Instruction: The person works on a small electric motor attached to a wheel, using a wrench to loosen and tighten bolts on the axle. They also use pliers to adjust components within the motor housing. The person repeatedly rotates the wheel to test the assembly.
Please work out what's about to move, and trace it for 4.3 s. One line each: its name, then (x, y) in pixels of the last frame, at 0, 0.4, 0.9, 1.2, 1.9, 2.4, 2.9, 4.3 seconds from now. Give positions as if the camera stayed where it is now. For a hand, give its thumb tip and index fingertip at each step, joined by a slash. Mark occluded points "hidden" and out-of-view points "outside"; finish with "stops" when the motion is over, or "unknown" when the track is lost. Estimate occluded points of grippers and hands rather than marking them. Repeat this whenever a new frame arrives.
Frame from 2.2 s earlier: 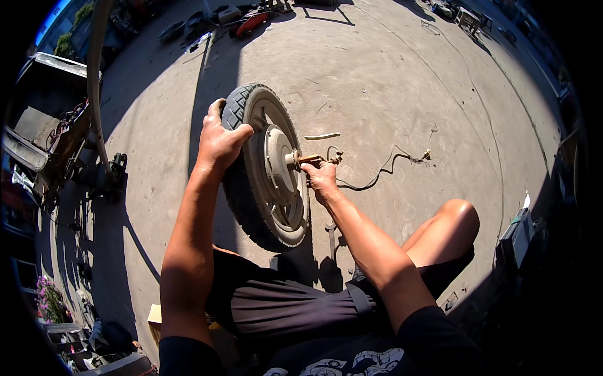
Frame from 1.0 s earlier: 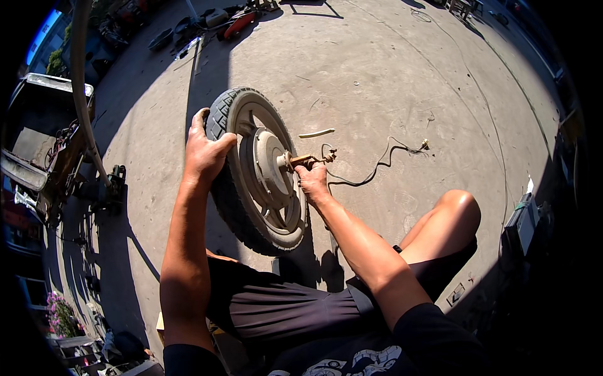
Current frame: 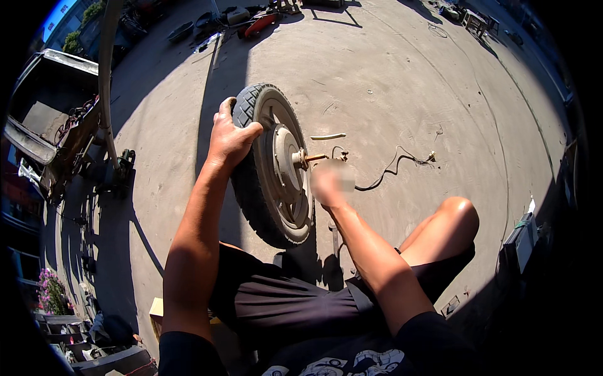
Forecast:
wheel with hub motor and black tire: (274, 165) (290, 173) (326, 157) (315, 153) (314, 155) (305, 162) (302, 165) (286, 177)
large black-handled scissors: hidden hidden hidden hidden hidden hidden (167, 332) (263, 106)
left hand: (257, 126)/(234, 100) (274, 101)/(248, 97) (220, 123)/(193, 108) (158, 301)/(157, 298) (213, 323)/(206, 309) (206, 326)/(201, 316) (169, 338)/(165, 331) (238, 102)/(252, 94)
right hand: (315, 166)/(312, 172) (306, 114)/(304, 104) (317, 93)/(318, 76) (315, 98)/(321, 73) (321, 102)/(328, 78) (309, 111)/(319, 81) (297, 120)/(306, 88) (288, 136)/(290, 115)

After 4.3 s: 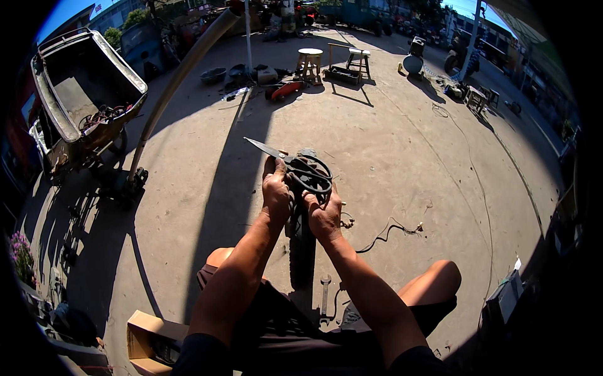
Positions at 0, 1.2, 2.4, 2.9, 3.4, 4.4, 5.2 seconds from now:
wheel with hub motor and black tire: (301, 226) (294, 218) (296, 220) (298, 218) (296, 218) (278, 221) (280, 221)
large black-handled scissors: (294, 166) (337, 223) (317, 252) (315, 249) (310, 247) (317, 250) (327, 237)
left hand: (276, 158)/(287, 155) (296, 173)/(269, 160) (297, 181)/(269, 160) (299, 178)/(273, 159) (296, 175)/(273, 158) (263, 181)/(245, 165) (262, 183)/(246, 166)
right hand: (309, 194)/(313, 178) (327, 230)/(334, 234) (310, 261)/(322, 265) (308, 259)/(319, 267) (302, 256)/(309, 265) (313, 258)/(315, 267) (325, 239)/(329, 246)

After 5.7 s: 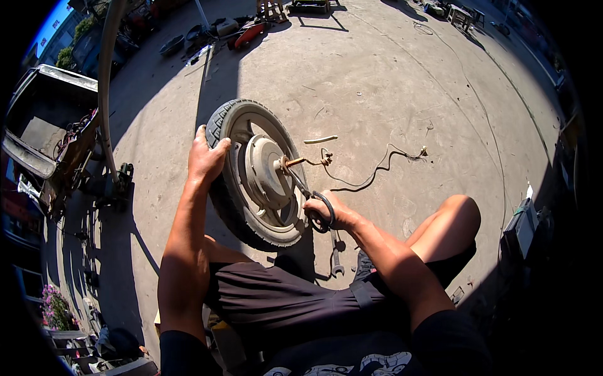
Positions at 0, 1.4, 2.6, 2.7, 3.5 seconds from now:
right hand: (305, 205)/(309, 214) (316, 188)/(308, 197) (311, 197)/(302, 206) (313, 195)/(304, 204) (317, 183)/(309, 192)

